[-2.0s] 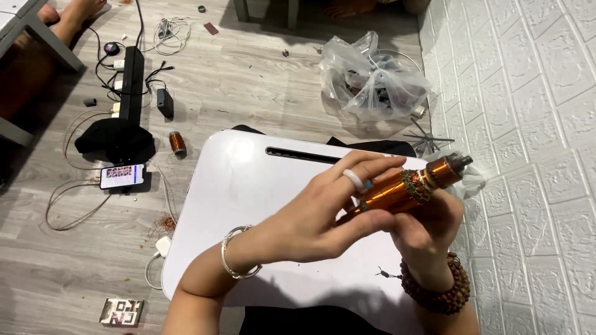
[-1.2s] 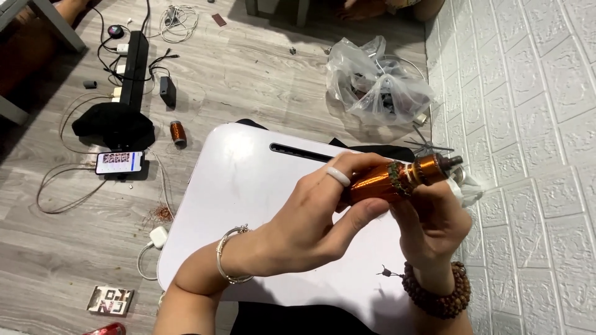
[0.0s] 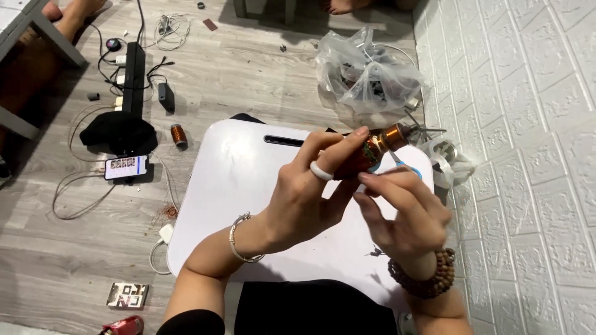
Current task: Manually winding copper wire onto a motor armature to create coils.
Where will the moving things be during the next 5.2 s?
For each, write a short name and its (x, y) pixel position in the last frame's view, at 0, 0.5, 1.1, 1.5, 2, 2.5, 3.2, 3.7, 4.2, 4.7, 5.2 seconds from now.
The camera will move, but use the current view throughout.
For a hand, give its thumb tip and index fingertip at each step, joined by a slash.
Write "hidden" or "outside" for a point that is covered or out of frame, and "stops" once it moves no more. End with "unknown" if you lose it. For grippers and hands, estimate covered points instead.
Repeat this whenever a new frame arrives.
copper-wound motor armature: (367, 155) (373, 156) (371, 154) (374, 150) (376, 152) (373, 148) (377, 155) (379, 159) (380, 160) (379, 161) (375, 157)
left hand: (357, 175)/(365, 133) (360, 183)/(373, 134) (367, 180)/(369, 131) (363, 175)/(369, 126) (365, 181)/(375, 128) (356, 175)/(368, 124) (360, 186)/(365, 131) (363, 191)/(367, 137) (357, 196)/(368, 136) (356, 195)/(367, 137) (353, 193)/(364, 134)
right hand: (354, 190)/(366, 175) (366, 181)/(371, 178) (401, 196)/(411, 183) (363, 175)/(375, 168) (381, 177)/(393, 170) (383, 178)/(383, 177) (377, 186)/(383, 183) (379, 190)/(385, 189) (371, 194)/(380, 192) (383, 188)/(383, 191) (380, 194)/(393, 190)

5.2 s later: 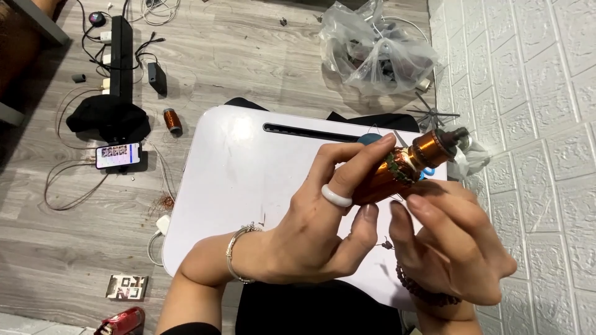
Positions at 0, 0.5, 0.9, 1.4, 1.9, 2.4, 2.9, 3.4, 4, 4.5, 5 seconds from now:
copper-wound motor armature: (396, 169) (392, 169) (390, 167) (386, 170) (377, 175) (388, 191) (394, 191) (395, 179) (393, 178) (387, 179) (390, 175)
left hand: (367, 209)/(383, 143) (368, 205)/(383, 139) (365, 194)/(369, 158) (355, 189)/(354, 164) (341, 174)/(334, 157) (350, 208)/(353, 176) (356, 230)/(358, 193) (363, 208)/(362, 193) (363, 190)/(359, 181) (345, 197)/(365, 169) (353, 193)/(368, 164)
right hand: (397, 206)/(414, 203) (389, 202)/(392, 198) (376, 189)/(385, 206) (373, 191)/(386, 208) (388, 182)/(397, 189) (390, 190)/(417, 215) (406, 192)/(426, 168) (380, 216)/(415, 162) (372, 203)/(386, 159) (371, 207)/(375, 160) (376, 203)/(380, 158)

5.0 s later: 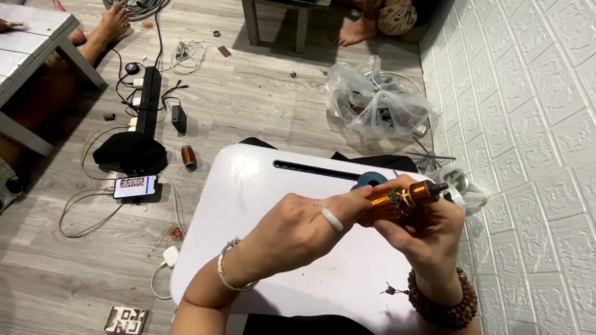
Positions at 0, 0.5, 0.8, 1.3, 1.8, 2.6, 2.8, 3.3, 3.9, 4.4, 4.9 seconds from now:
copper-wound motor armature: (388, 202) (393, 195) (396, 199) (399, 192) (390, 189) (374, 190) (375, 193) (388, 205) (394, 202) (392, 199) (397, 196)
left hand: (357, 216)/(371, 191) (367, 210)/(368, 193) (368, 214)/(375, 195) (368, 200)/(377, 192) (362, 188)/(366, 178) (341, 178)/(347, 177) (342, 190)/(348, 173) (381, 227)/(366, 187) (384, 225)/(383, 197) (388, 217)/(384, 192) (378, 208)/(390, 177)
right hand: (377, 228)/(380, 189) (382, 222)/(385, 181) (388, 223)/(387, 184) (392, 218)/(397, 177) (380, 211)/(388, 183) (384, 209)/(387, 216) (382, 205)/(385, 216) (450, 200)/(456, 189) (386, 227)/(392, 216) (397, 224)/(405, 209) (389, 219)/(391, 211)

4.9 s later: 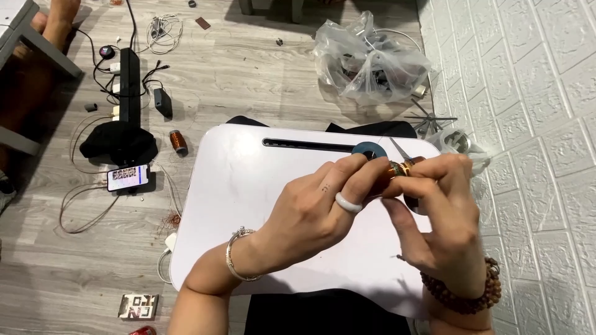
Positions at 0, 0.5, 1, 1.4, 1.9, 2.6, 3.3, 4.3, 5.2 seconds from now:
copper-wound motor armature: (391, 174) (387, 176) (390, 174) (382, 169) (380, 168) stops
left hand: (370, 190)/(381, 155) (365, 186)/(381, 154) (368, 184)/(383, 153) (376, 183)/(372, 148) (370, 191)/(368, 141) (366, 185)/(361, 137) (368, 182)/(361, 139) (371, 181)/(365, 141) (369, 183)/(364, 143)
right hand: (384, 199)/(386, 190) (394, 195)/(403, 193) (406, 206)/(417, 206) (397, 206)/(417, 182) (394, 206)/(434, 216) (383, 198)/(381, 184) (375, 194)/(383, 190) (374, 194)/(379, 189) (371, 189)/(379, 188)

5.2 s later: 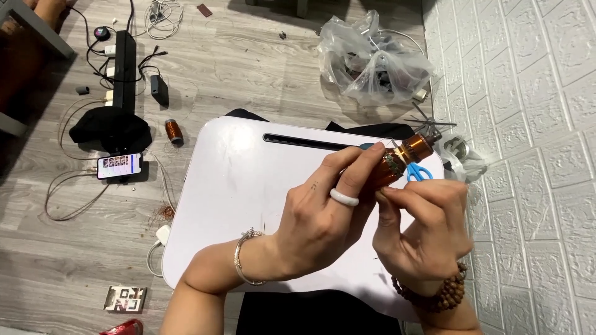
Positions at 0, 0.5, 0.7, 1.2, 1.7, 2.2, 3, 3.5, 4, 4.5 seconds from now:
copper-wound motor armature: (388, 167) (388, 167) (387, 165) (389, 168) (393, 169) (398, 174) (402, 196) (397, 178) stops
left hand: (378, 184)/(378, 143) (382, 180)/(378, 143) (378, 180)/(377, 141) (380, 181)/(378, 144) (379, 189)/(385, 147) (376, 192)/(389, 155) (382, 216)/(401, 175) (380, 198)/(393, 161) (376, 195)/(394, 161) (383, 186)/(391, 155)
right hand: (380, 190)/(388, 190) (387, 198)/(395, 190) (394, 199)/(408, 192) (389, 190)/(396, 189) (378, 196)/(396, 183) (383, 196)/(391, 191) (394, 206)/(416, 182) (385, 205)/(391, 196) (390, 210)/(398, 206) (438, 238)/(451, 230)

